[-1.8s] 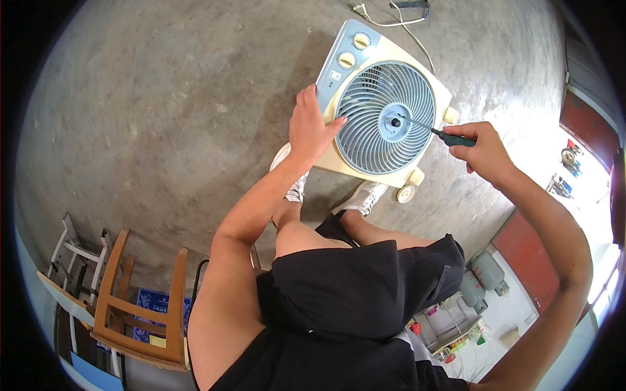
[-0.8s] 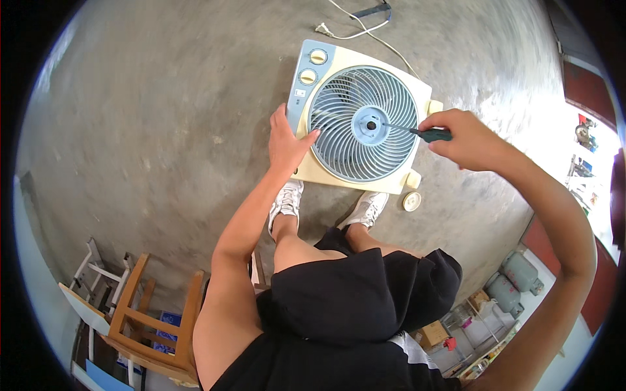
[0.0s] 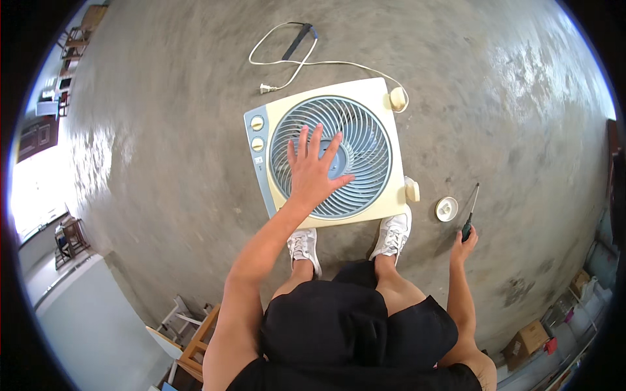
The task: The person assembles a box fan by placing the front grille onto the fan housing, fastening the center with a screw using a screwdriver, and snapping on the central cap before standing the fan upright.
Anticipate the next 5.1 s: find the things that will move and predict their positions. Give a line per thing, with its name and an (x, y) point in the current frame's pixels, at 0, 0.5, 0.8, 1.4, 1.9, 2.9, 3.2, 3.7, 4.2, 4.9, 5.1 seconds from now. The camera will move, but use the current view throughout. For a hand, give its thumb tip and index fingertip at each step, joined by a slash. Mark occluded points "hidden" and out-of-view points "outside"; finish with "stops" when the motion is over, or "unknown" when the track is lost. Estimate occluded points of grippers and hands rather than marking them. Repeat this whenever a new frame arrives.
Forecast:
round cream fan cap: (446, 209) (446, 209) (446, 209) (373, 165) (344, 149) (326, 159) (320, 161) (332, 157) stops
left hand: (349, 176)/(338, 136) (354, 178)/(348, 135) (353, 180)/(348, 137) (287, 182)/(278, 168) (285, 189)/(277, 175) (283, 190)/(263, 178) (282, 189)/(263, 179) (282, 187)/(263, 176) (292, 185)/(272, 176) (274, 183)/(276, 182) (273, 181)/(281, 182)
right hand: (460, 231)/(471, 224) (454, 227)/(469, 215) (439, 221)/(457, 196) (387, 184)/(373, 148) (362, 164)/(330, 134) (341, 172)/(324, 148) (330, 177)/(302, 146) (342, 163)/(315, 132) (340, 177)/(316, 150) (377, 154)/(379, 128) (395, 159)/(402, 135)

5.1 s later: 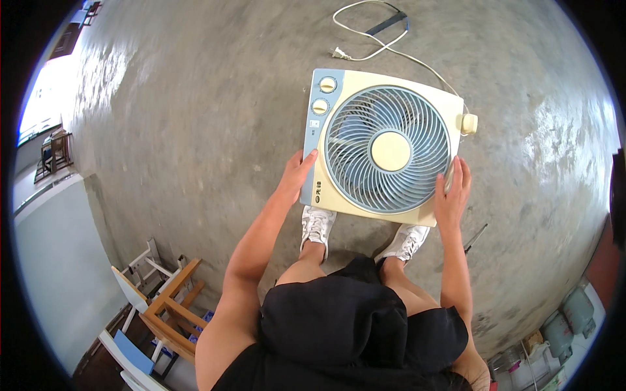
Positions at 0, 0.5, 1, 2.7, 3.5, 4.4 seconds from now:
cream and blue box fan: (383, 147) (384, 151) (403, 159) (524, 197) (524, 195) (519, 190)
round cream fan cap: (390, 151) (403, 159) (438, 171) hidden hidden hidden
left hand: (315, 151)/(317, 154) (326, 159)/(325, 152) (351, 194)/(344, 155) (344, 233)/(345, 229) (341, 232)/(344, 225) (365, 55)/(367, 47)
right hand: (442, 175)/(457, 157) (453, 170)/(453, 164) (468, 176)/(467, 167) (563, 241)/(579, 229) (568, 233)/(576, 225) (531, 253)/(554, 234)

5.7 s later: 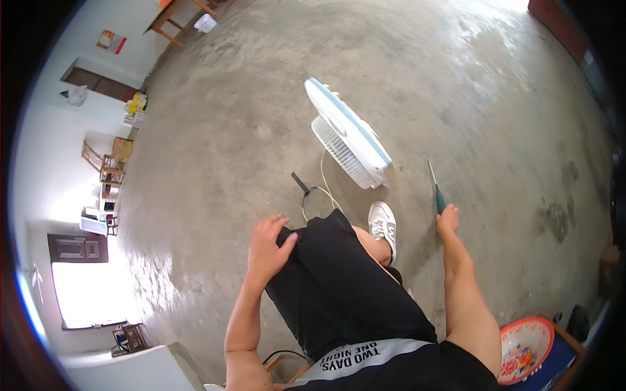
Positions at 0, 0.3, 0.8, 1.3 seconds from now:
green-handled screwdriver: (437, 190) (439, 188) (426, 190) (314, 176)
left hand: (289, 232)/(284, 219) (281, 235)/(278, 235) (284, 303)/(284, 303) (309, 269)/(303, 250)
right hand: (436, 215)/(447, 209) (434, 207)/(438, 208) (415, 225)/(416, 215) (303, 210)/(296, 212)

